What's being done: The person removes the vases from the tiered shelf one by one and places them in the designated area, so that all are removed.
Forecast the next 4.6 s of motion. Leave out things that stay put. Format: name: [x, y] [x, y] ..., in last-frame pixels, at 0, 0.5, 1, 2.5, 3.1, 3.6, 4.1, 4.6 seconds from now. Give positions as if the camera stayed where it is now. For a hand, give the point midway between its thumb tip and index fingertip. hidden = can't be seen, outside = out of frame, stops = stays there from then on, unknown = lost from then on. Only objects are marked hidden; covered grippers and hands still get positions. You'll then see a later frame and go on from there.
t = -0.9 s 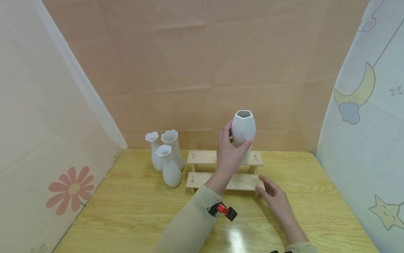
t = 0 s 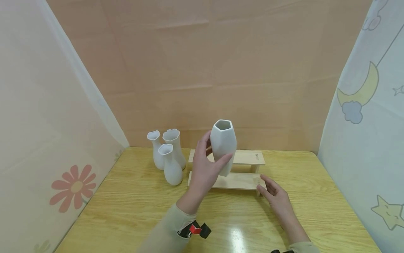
white faceted vase with pentagonal mouth: [223, 147] [206, 158] [184, 167] [147, 164] [150, 163] stops
left hand: [227, 143] [208, 155] [185, 166] [146, 161] [149, 160] stops

